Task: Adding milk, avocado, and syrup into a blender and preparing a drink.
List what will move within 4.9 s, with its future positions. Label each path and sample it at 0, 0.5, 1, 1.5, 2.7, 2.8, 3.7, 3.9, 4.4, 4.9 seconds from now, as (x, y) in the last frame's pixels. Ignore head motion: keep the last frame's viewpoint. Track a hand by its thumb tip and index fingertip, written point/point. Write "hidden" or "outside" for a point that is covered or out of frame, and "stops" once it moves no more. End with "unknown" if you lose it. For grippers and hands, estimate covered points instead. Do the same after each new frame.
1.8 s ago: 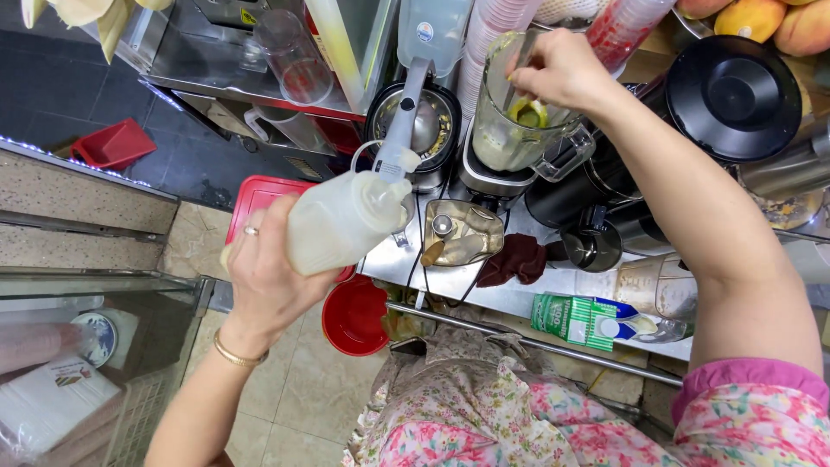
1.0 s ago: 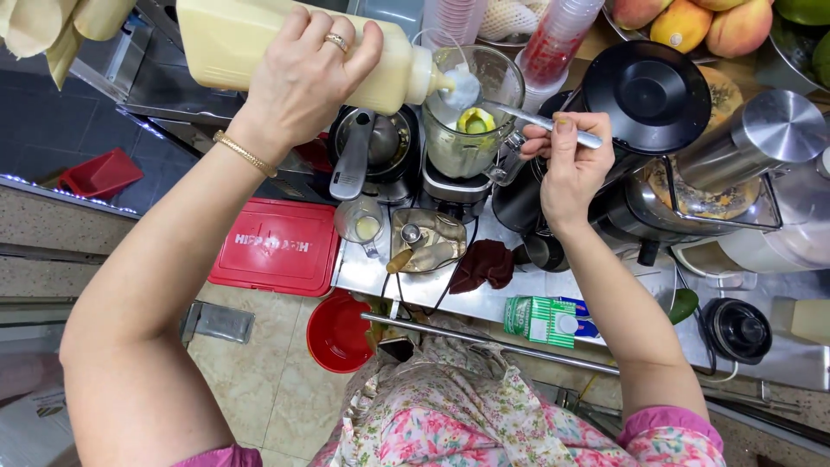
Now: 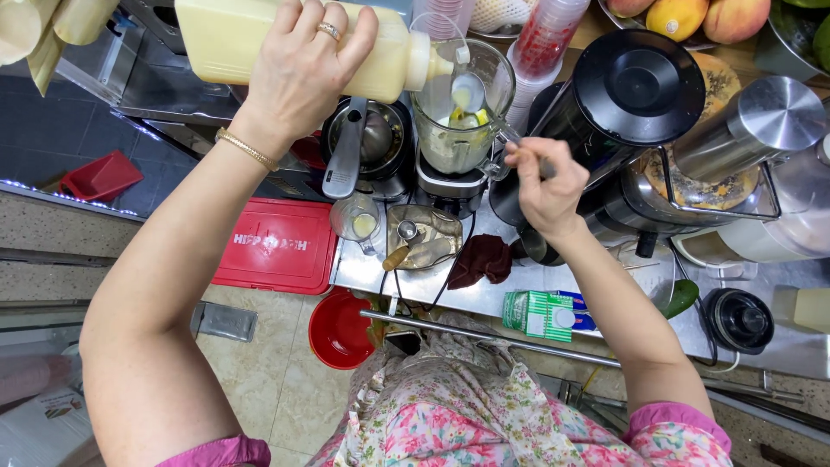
squeeze bottle of condensed milk: (305, 49) (313, 54) (310, 53) (314, 55) (363, 131) (360, 139) outside outside outside outside
translucent syrup squeeze bottle: (812, 307) (812, 307) (812, 307) (812, 307) (812, 307) (812, 307) (812, 307) (812, 307) (822, 308) outside
metal spoon: (506, 130) (522, 120) (499, 130) (520, 120) hidden hidden hidden hidden hidden hidden
left hand: (339, 51)/(355, 19) (336, 64)/(361, 30) (328, 59)/(354, 14) (347, 62)/(368, 29) (397, 162)/(366, 87) (396, 169)/(365, 95) (770, 359)/(821, 267) outside outside outside
right hand: (512, 159)/(516, 155) (556, 134)/(558, 133) (502, 167)/(506, 160) (553, 132)/(554, 131) (490, 129)/(502, 52) (488, 138)/(477, 81) (761, 366)/(829, 378) outside outside outside

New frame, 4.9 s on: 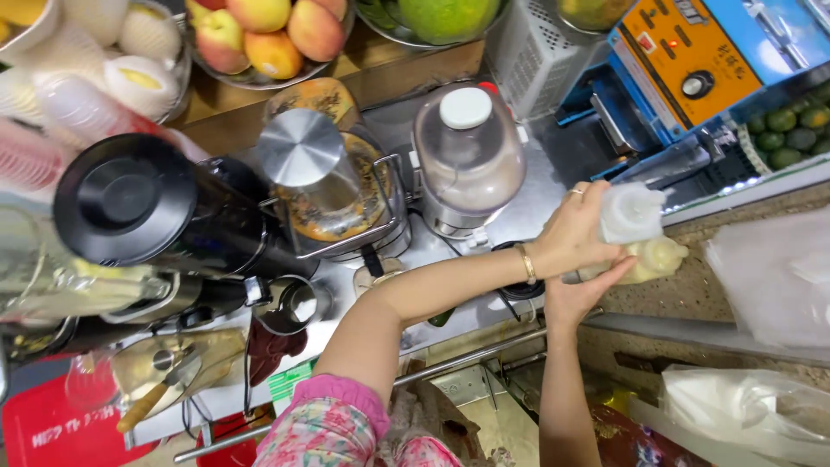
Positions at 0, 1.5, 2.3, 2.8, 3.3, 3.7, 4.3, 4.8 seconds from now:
squeeze bottle of condensed milk: (642, 261) hidden hidden hidden hidden (604, 264) stops
translucent syrup squeeze bottle: (620, 218) (164, 407) (219, 382) (54, 396) outside outside outside outside
metal spoon: hidden hidden hidden hidden outside (15, 306) (8, 299) outside
left hand: (620, 250)/(606, 184) outside outside outside outside outside outside outside
right hand: (550, 257)/(632, 258) (11, 464)/outside outside (28, 281)/(25, 272) outside (41, 314)/(37, 310) (43, 311)/(51, 293) (6, 332)/(17, 313)

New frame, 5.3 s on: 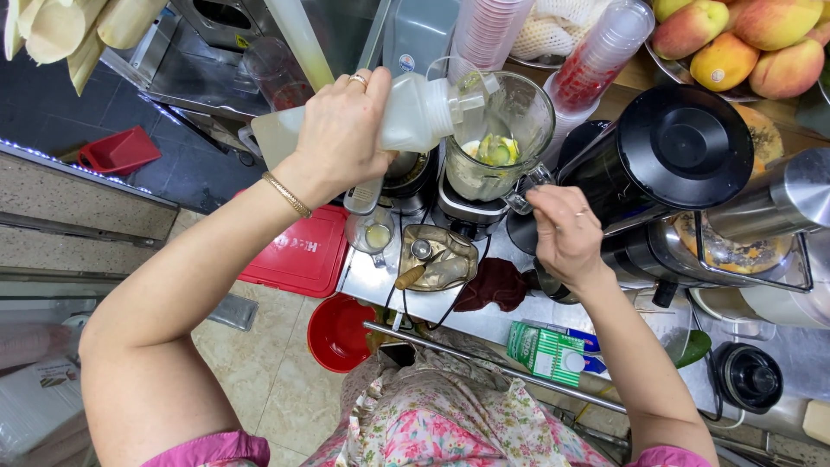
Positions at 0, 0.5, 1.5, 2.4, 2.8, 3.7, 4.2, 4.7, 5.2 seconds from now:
translucent syrup squeeze bottle: (361, 123) (351, 124) (439, 286) outside outside outside stops
metal spoon: (521, 175) (540, 168) hidden hidden hidden hidden hidden hidden (521, 137)
clear plastic cup with red print: hidden hidden hidden hidden hidden (557, 118) (569, 250) (508, 281) (383, 263)
left hand: (391, 146)/(378, 92) (376, 143)/(379, 96) (434, 350)/(435, 270) unknown
right hand: (549, 200)/(550, 190) (563, 204)/(569, 187) (462, 361)/(532, 284) outside outside (584, 244)/(648, 176) (599, 306)/(590, 292) (569, 306)/(558, 290) (508, 147)/(495, 120)

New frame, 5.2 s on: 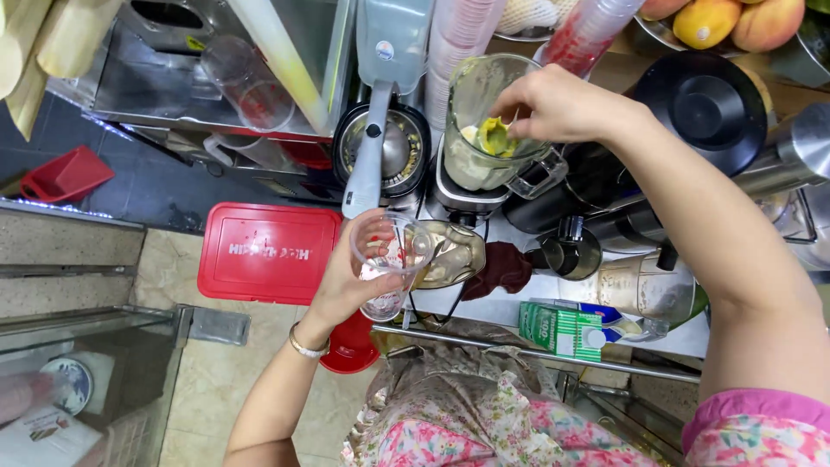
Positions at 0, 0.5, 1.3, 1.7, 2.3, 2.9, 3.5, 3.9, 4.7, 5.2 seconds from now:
metal spoon: (516, 114) (502, 78) (512, 248) (487, 220) stops
clear plastic cup with red print: (388, 263) (375, 274) (459, 254) (459, 242) stops
red cooler lid: (271, 253) (271, 253) (271, 253) (274, 245) (287, 217) (267, 175) stops
clear plastic ice scoop: hidden hidden hidden hidden hidden (323, 239) hidden hidden (275, 253) (313, 216)
left hand: (400, 285)/(381, 213) (386, 306)/(350, 232) (461, 288)/(439, 227) (263, 265)/(219, 249) (178, 231)/(162, 211) (245, 288)/(206, 258) (246, 297)/(210, 264) (247, 298)/(210, 265) (252, 293)/(208, 267) (241, 291)/(203, 261)
right hand: (509, 128)/(491, 100) (494, 92)/(489, 86) (534, 233)/(522, 240) (485, 312)/(495, 297) (288, 315)/(291, 306) (308, 245)/(297, 232) (260, 234)/(264, 225) (260, 257)/(269, 259) (289, 230)/(287, 237) (347, 210)/(327, 207)

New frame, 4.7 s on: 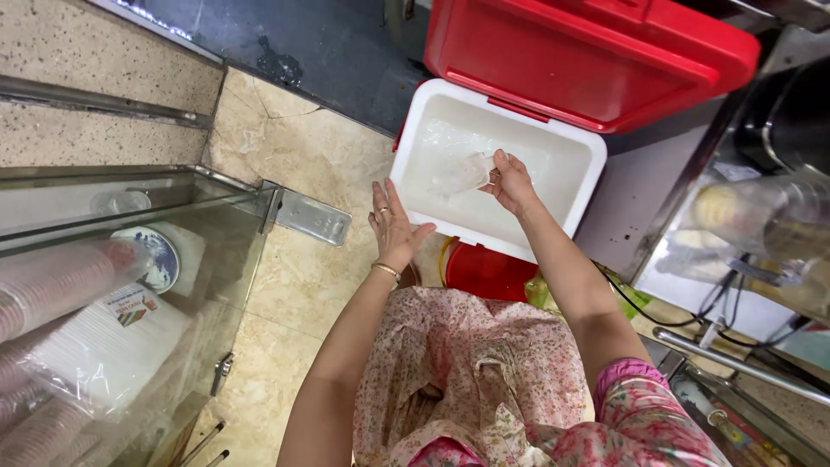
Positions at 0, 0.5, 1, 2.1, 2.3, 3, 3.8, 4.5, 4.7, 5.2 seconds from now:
red cooler lid: (581, 58) (581, 58) (563, 45) (500, 182) stops
clear plastic ice scoop: (464, 176) outside outside hidden hidden hidden hidden hidden hidden hidden
left hand: (437, 230)/(386, 181) (457, 239)/(420, 186) (590, 110)/outside (498, 265)/(493, 223) (535, 287)/(521, 254) (539, 286)/(531, 251) (505, 288)/(489, 262) outside outside outside
right hand: (498, 148)/(485, 156) outside unknown

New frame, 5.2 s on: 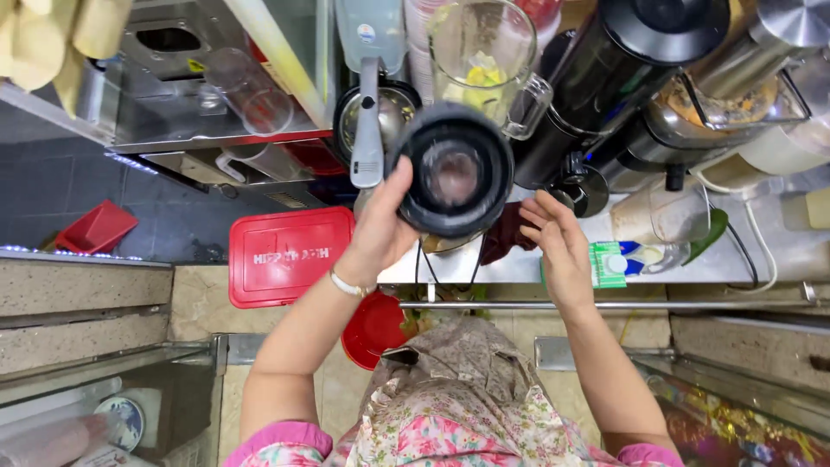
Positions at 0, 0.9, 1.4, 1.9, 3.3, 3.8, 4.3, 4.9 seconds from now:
round black blender lid: (450, 170) (484, 23) (490, 31) (492, 31) (484, 33) (488, 31) stops
dark red cloth: (506, 233) (506, 233) (506, 233) (506, 233) (506, 233) (506, 233) (508, 216) (512, 282)
left hand: (405, 157)/(446, 146) (509, 100)/(502, 16) (529, 32)/outside (533, 40)/outside (523, 19)/outside (528, 20)/outside (522, 23)/outside (497, 281)/(517, 259)
right hand: (548, 222)/(541, 194) (509, 172)/(510, 163) (511, 150)/(493, 155) (509, 147)/(496, 146) (496, 180)/(494, 161) (504, 190)/(506, 173) (509, 220)/(518, 212) (564, 322)/(563, 292)

